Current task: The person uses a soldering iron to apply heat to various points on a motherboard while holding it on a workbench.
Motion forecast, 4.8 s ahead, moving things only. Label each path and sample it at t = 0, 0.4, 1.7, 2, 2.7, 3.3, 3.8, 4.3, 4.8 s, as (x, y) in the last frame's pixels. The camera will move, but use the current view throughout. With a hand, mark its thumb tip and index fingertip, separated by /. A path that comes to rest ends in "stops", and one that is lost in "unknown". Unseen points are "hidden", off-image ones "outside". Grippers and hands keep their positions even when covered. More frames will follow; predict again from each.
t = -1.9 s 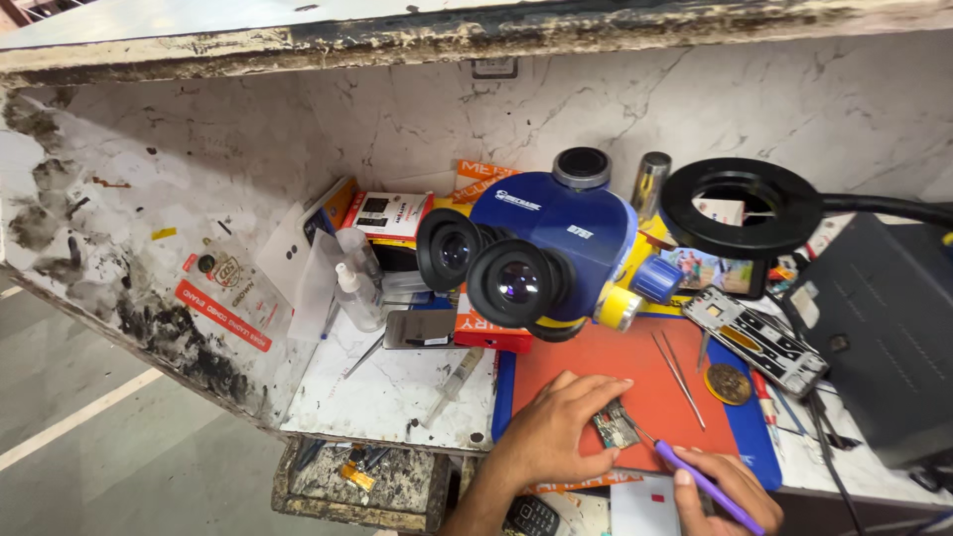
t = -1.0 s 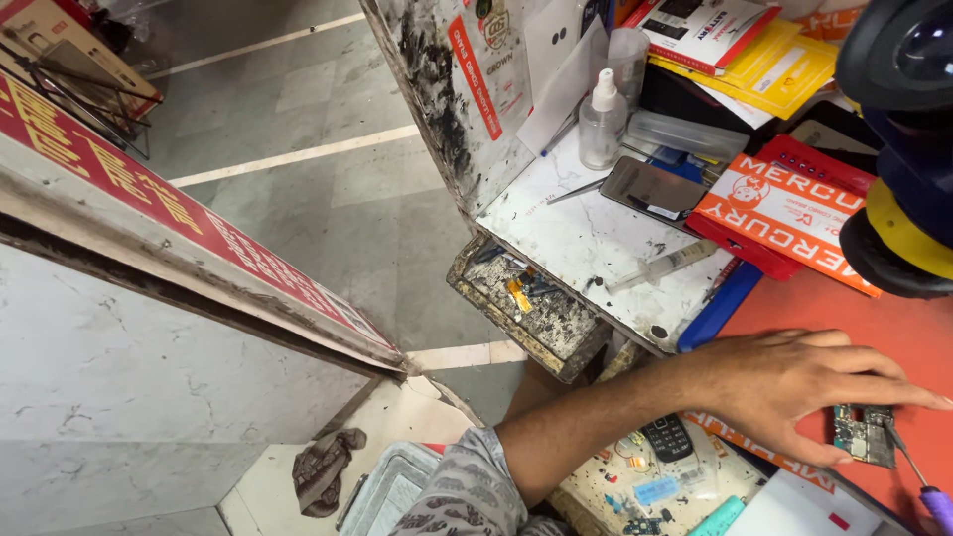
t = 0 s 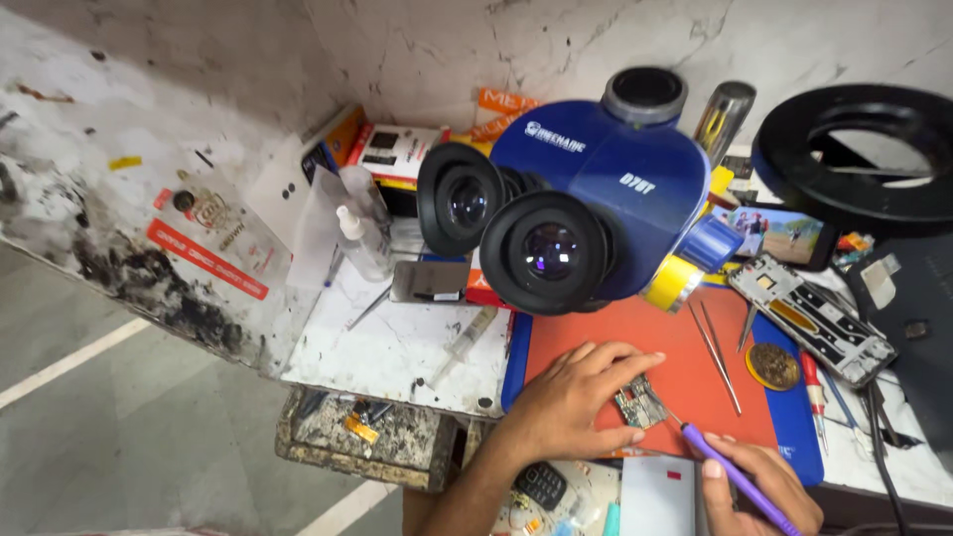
purple soldering iron: (728, 469) (719, 461) (727, 487) (742, 494) (781, 512) outside outside outside outside
small phone motherboard: (639, 402) (645, 398) (624, 458) outside (656, 469) (745, 535) (635, 474) stops
left hand: (636, 443)/(657, 355) (640, 439)/(662, 356) (622, 500)/(659, 424) outside/(642, 483) (656, 506)/(694, 436) outside/(789, 506) (632, 510)/(656, 429) stops
right hand: (710, 453)/(714, 432) (711, 457)/(715, 440) (713, 470)/(718, 457) (717, 463)/(725, 452) (767, 527)/(777, 507) (745, 523)/(751, 506) (706, 535)/(710, 515) (693, 528)/(701, 510) (689, 532)/(696, 516)

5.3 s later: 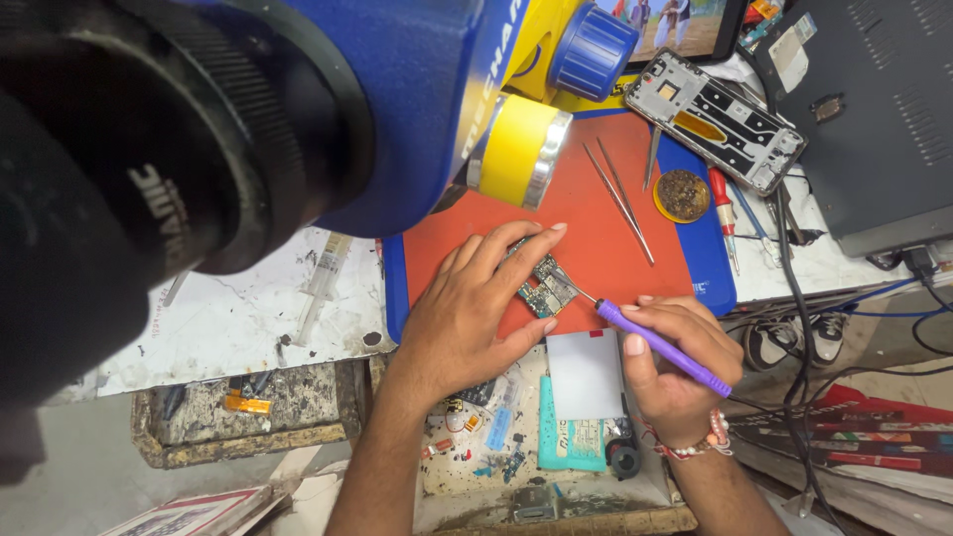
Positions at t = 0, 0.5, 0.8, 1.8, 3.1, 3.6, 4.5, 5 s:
left hand: (548, 331)/(557, 224) (555, 328)/(562, 222) (556, 329)/(564, 220) (499, 265)/(514, 206) (528, 280)/(539, 223) (527, 282)/(542, 225) (529, 282)/(546, 231) (530, 282)/(547, 231)
right hand: (629, 329)/(633, 308) (630, 325)/(634, 306) (636, 326)/(640, 307) (651, 331)/(654, 307) (639, 341)/(642, 321) stops

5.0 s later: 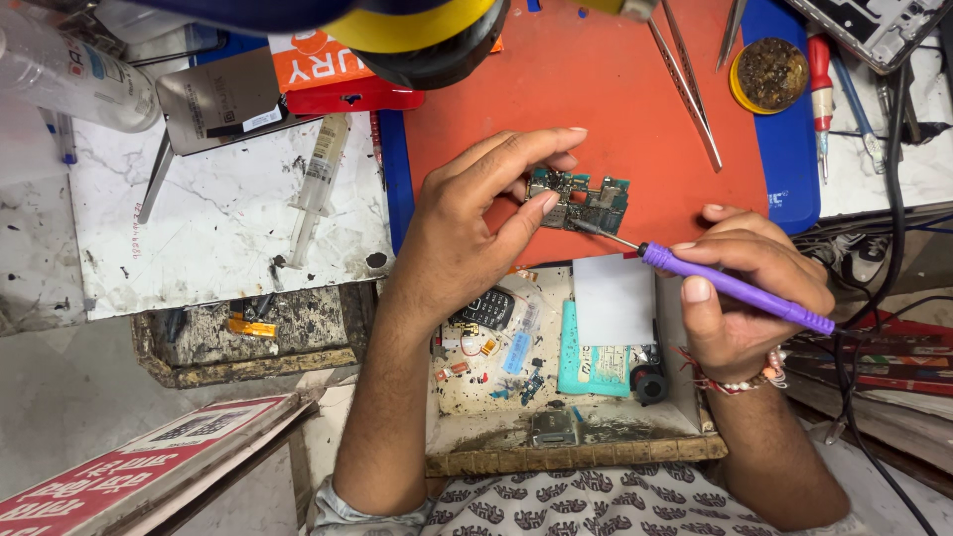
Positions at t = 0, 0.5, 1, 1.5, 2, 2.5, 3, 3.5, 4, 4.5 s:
purple soldering iron: (704, 277) (705, 274) (705, 275) (705, 278) (707, 279) (708, 278) (707, 279) (713, 276) (745, 207) (716, 204)
left hand: (551, 200)/(576, 131) (551, 201)/(577, 131) (550, 202)/(574, 134) (554, 202)/(576, 133) (556, 202)/(583, 140) (554, 205)/(581, 143) (553, 206)/(579, 145) (545, 198)/(567, 135) (561, 232)/(563, 140) (542, 249)/(532, 197)
right hand: (692, 268)/(691, 244) (694, 272)/(694, 243) (695, 271)/(692, 246) (696, 274)/(696, 249) (700, 275)/(697, 250) (700, 275)/(700, 249) (700, 277)/(700, 251) (704, 275)/(707, 246) (722, 212)/(714, 192) (705, 210)/(688, 197)

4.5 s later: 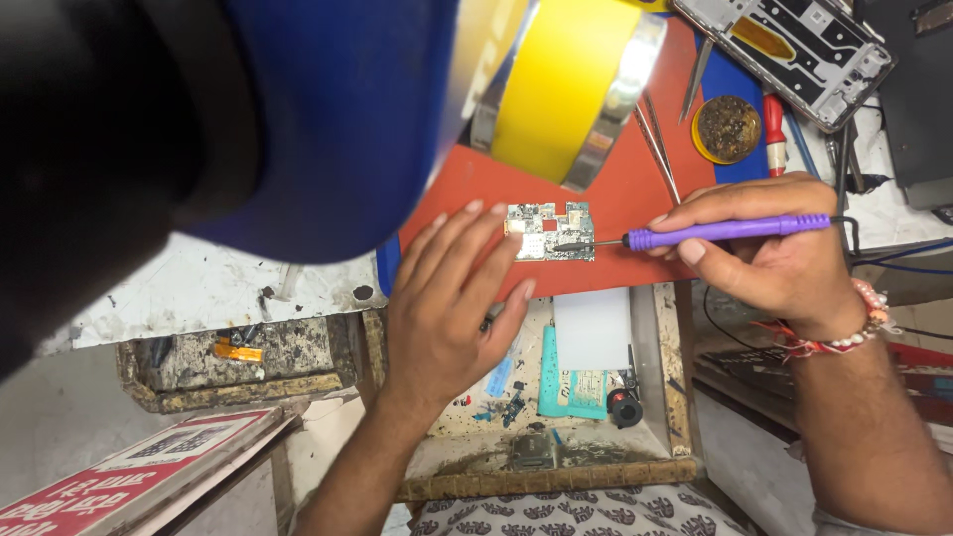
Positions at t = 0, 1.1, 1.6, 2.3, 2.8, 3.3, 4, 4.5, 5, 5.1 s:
left hand: (528, 280)/(517, 230) (524, 287)/(519, 252) stops

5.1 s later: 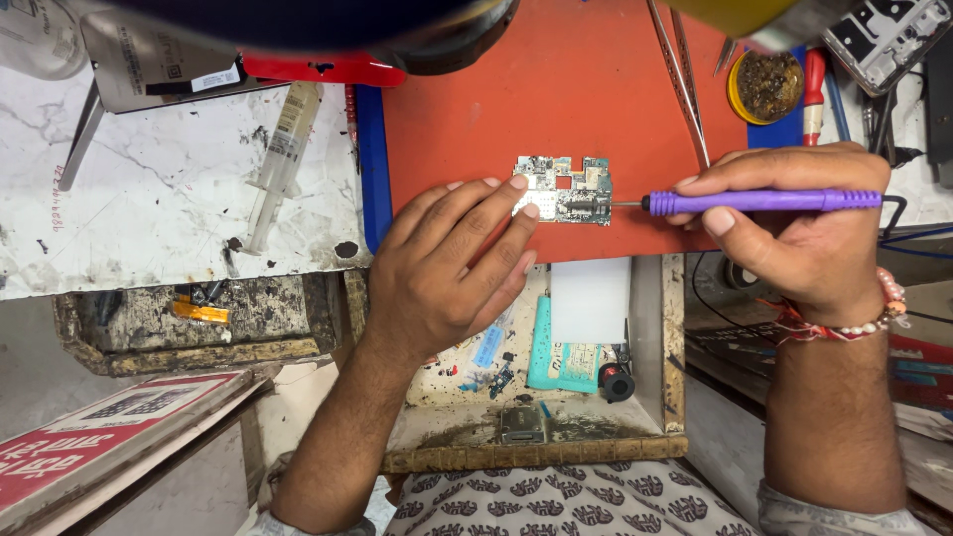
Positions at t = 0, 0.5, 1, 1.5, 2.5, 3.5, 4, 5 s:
purple soldering iron: (724, 203) (742, 198) (767, 201) (708, 252) (714, 250) (712, 245) stops
right hand: (708, 205)/(697, 182) (727, 198)/(713, 178) (748, 203)/(736, 182) (691, 245)/(691, 220) (699, 239)/(696, 215) stops

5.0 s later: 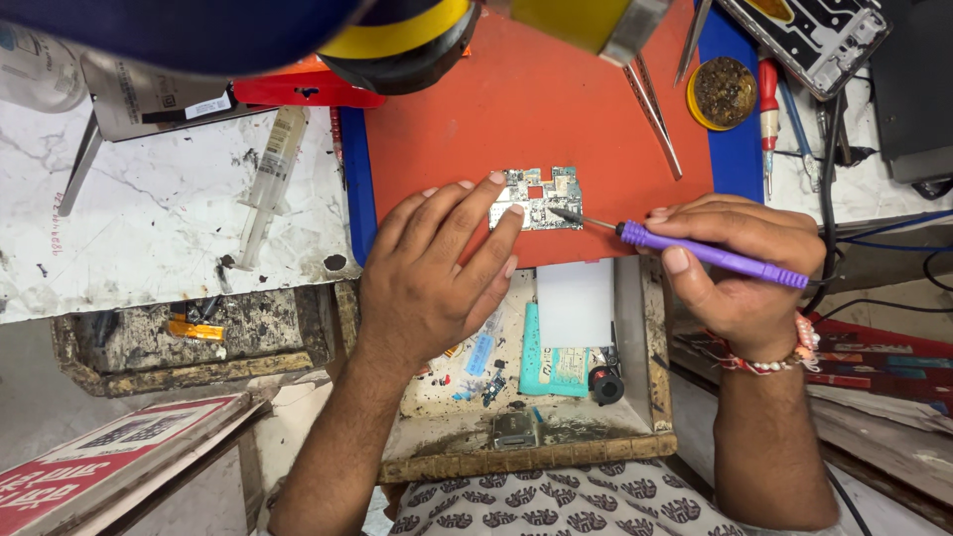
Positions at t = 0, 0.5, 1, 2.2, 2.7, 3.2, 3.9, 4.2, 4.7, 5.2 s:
purple soldering iron: (679, 247) (680, 246) (680, 248) (675, 250) (675, 251) (679, 250) (681, 251) (683, 251) (682, 257) (673, 215)
small phone motherboard: (536, 199) (535, 199) (536, 198) (533, 201) (533, 199) (535, 197) (535, 195) (538, 198) (540, 208) (522, 168)
left hand: (510, 259)/(512, 211) (510, 258)/(512, 210) (511, 259)/(511, 211) (510, 258)/(510, 211) (510, 258)/(510, 211) (509, 256)/(509, 209) (510, 254)/(510, 207) (512, 255)/(512, 208) (514, 269)/(515, 218) (495, 237)/(496, 184)
right hand: (668, 244)/(667, 223) (665, 238)/(665, 217) (666, 240)/(664, 218) (663, 243)/(661, 220) (664, 243)/(661, 220) (666, 247)/(663, 224) (669, 246)/(665, 223) (671, 246)/(667, 223) (670, 257)/(662, 235) (662, 220)/(651, 198)

